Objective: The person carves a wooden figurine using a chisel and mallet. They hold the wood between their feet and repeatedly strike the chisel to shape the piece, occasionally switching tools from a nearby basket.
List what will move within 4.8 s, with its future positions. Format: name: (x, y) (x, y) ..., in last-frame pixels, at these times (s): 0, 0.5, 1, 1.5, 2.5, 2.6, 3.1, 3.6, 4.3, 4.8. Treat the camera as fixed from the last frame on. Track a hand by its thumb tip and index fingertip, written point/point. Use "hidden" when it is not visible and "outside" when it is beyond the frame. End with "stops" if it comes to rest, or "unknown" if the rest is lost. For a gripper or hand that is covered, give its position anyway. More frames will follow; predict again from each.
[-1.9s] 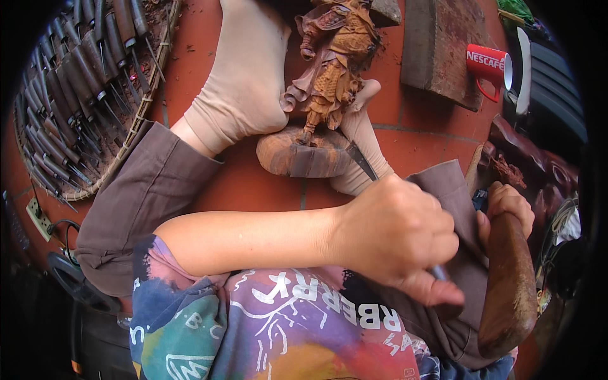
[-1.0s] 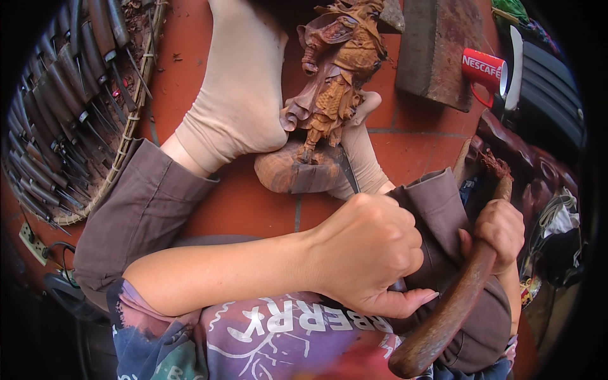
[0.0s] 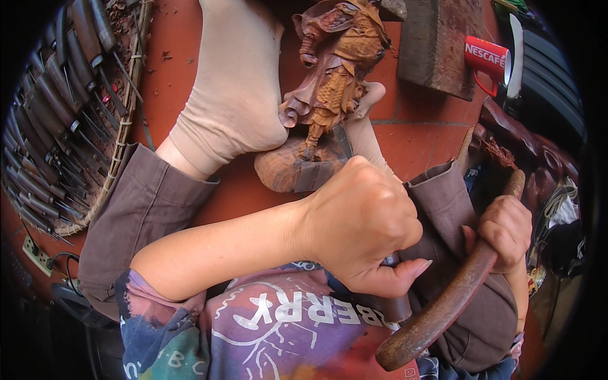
long wooden mallet: (470, 274) (504, 270) (506, 262) (514, 253) (492, 269) (491, 269) (496, 257) (514, 268) (527, 280) (513, 236)
dark-handled chisel: (372, 218) (398, 209) (407, 201) (408, 205) (390, 207) (389, 208) (383, 200) (412, 202) (426, 182) (415, 189)
left hand: (401, 266)/(375, 237) (444, 240)/(400, 228) (450, 220)/(408, 215) (463, 231)/(420, 224) (425, 250)/(396, 226) (421, 249)/(393, 226) (407, 230)/(390, 215) (461, 217)/(429, 218) (474, 171)/(436, 188) (452, 158)/(407, 184)
right hand: (467, 224)/(485, 230) (496, 209)/(511, 218) (497, 204)/(510, 212) (489, 207)/(504, 209) (478, 215)/(496, 217) (479, 216)/(497, 218) (500, 192)/(513, 205) (487, 212)/(506, 217) (494, 201)/(508, 211) (497, 200)/(507, 206)

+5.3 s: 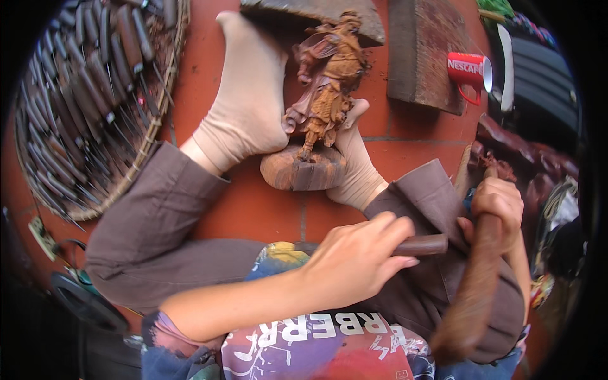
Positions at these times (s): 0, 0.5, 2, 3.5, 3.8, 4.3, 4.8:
long wooden mallet: (480, 264) (441, 240) (437, 220) (443, 231) (442, 232) (445, 238) (446, 224)
left hand: (411, 261)/(399, 240) (29, 154)/(40, 157) (46, 160)/(47, 162) (356, 218)/(345, 208) (356, 216)/(345, 206) (349, 215)/(341, 205) (350, 212)/(339, 203)
right hand: (466, 219)/(478, 213) (433, 238)/(441, 236) (450, 214)/(453, 211) (443, 231)/(441, 213) (446, 231)/(442, 212) (444, 224)/(448, 214) (453, 183)/(459, 201)

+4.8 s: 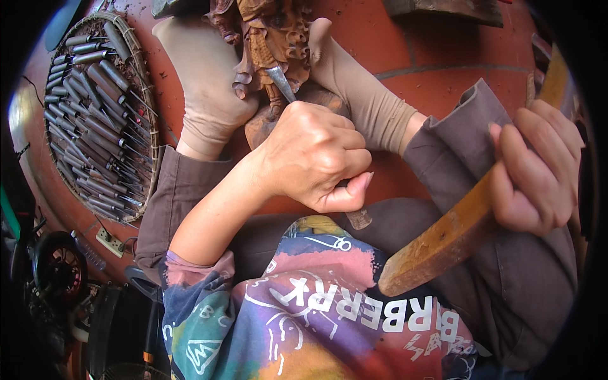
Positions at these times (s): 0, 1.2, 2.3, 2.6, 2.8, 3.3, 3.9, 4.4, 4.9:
long wooden mallet: (494, 195) (487, 206) (500, 196) (508, 188) (511, 196) (503, 182) (489, 183) (486, 188) (503, 194)
left hand: (356, 177)/(337, 167) (372, 170)/(350, 164) (344, 177)/(330, 166) (346, 177)/(333, 164) (345, 173)/(331, 162) (360, 168)/(336, 164) (365, 168)/(341, 160) (352, 175)/(323, 162) (347, 164)/(323, 155)
right hand: (501, 122)/(511, 155) (496, 145)/(503, 164) (492, 142)/(499, 176) (500, 142)/(512, 166) (507, 154)/(510, 159) (500, 143)/(504, 149) (489, 173)/(487, 169) (493, 178)/(487, 171) (512, 146)/(527, 164)

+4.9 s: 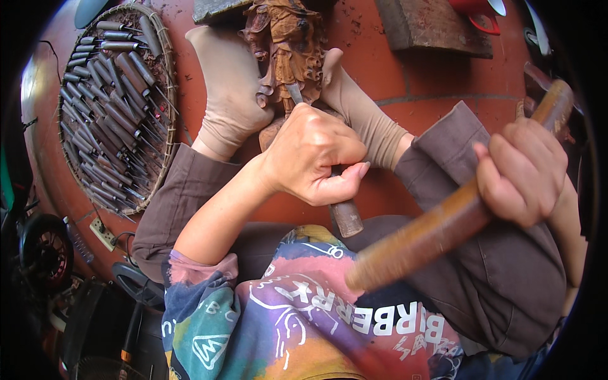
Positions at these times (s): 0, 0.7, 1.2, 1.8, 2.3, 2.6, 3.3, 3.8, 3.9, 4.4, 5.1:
long wooden mallet: (480, 195) (472, 183) (472, 161) (470, 175) (455, 174) (457, 177) (453, 174) (452, 173) (452, 174) (481, 194) (482, 158)
flat-bladed chisel with wooden handle: (321, 157) (323, 151) (321, 146) (308, 149) (175, 173) (234, 144) (239, 152) (233, 127) (231, 127) (310, 165) (278, 154)
left hand: (348, 171)/(328, 162) (349, 169)/(334, 162) (354, 166)/(336, 159) (360, 177)/(330, 173) (141, 171)/(169, 154) (248, 136)/(233, 124) (270, 147)/(258, 138) (253, 127)/(240, 120) (241, 136)/(227, 125) (330, 183)/(329, 143) (284, 149)/(300, 107)
right hand: (487, 156)/(498, 165) (472, 158)/(471, 155) (463, 147)/(463, 148) (458, 163)/(457, 165) (459, 172)/(453, 162) (456, 169)/(452, 162) (454, 162)/(452, 158) (458, 165)/(455, 155) (457, 165)/(458, 157) (470, 170)/(473, 168) (485, 151)/(489, 147)

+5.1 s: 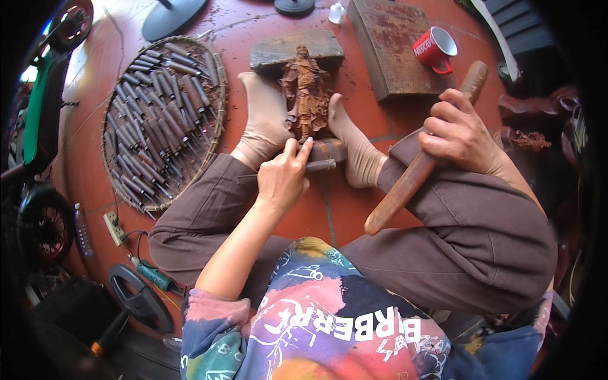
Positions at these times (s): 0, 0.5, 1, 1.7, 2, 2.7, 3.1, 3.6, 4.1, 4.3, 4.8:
long wooden mallet: (429, 152) (447, 169) (429, 152) (402, 210) (397, 211) (391, 205) (394, 204) (399, 200) (405, 199) stops
flat-bladed chisel with wooden handle: (293, 171) (294, 175) (299, 160) (184, 70) stops
left hand: (296, 173)/(310, 141) (303, 169)/(315, 142) (310, 166)/(320, 138) (223, 82)/(200, 85) (277, 74)/(280, 52) (280, 70)/(274, 55) (308, 83)/(281, 69) (307, 85)/(282, 65) (312, 59)/(318, 56) (313, 68)/(316, 69) (317, 54)/(313, 64)
right hand: (432, 148)/(431, 142) (452, 153)/(455, 149) (438, 130)/(435, 122) (421, 207)/(406, 199) (414, 208)/(400, 200) (406, 204)/(393, 198) (401, 207)/(393, 202) (406, 204)/(399, 198) (414, 203)/(406, 196) (416, 204)/(407, 197) (422, 203)/(413, 196)

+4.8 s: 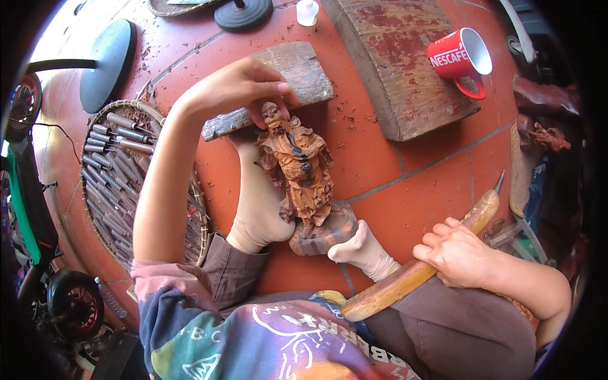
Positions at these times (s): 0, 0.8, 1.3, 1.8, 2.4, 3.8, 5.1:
carved wooden warrior figurine: (301, 178) (324, 230) (328, 234) (309, 199) (314, 171) (324, 177) (327, 175)
long wooden mallet: (426, 261) (411, 210) (412, 202) (417, 195) (423, 203) (425, 288) (433, 289)
left hand: (292, 96)/(291, 105) (333, 270)/(290, 269) (335, 261)/(292, 256) (289, 145)/(278, 152) (307, 181)/(292, 164) (331, 190)/(321, 173) (321, 126)/(310, 112)
right hand: (440, 263)/(431, 258) (418, 225)/(423, 207) (418, 224)/(422, 200) (419, 216)/(425, 197) (426, 224)/(429, 211) (448, 291)/(440, 271) (453, 289)/(442, 277)

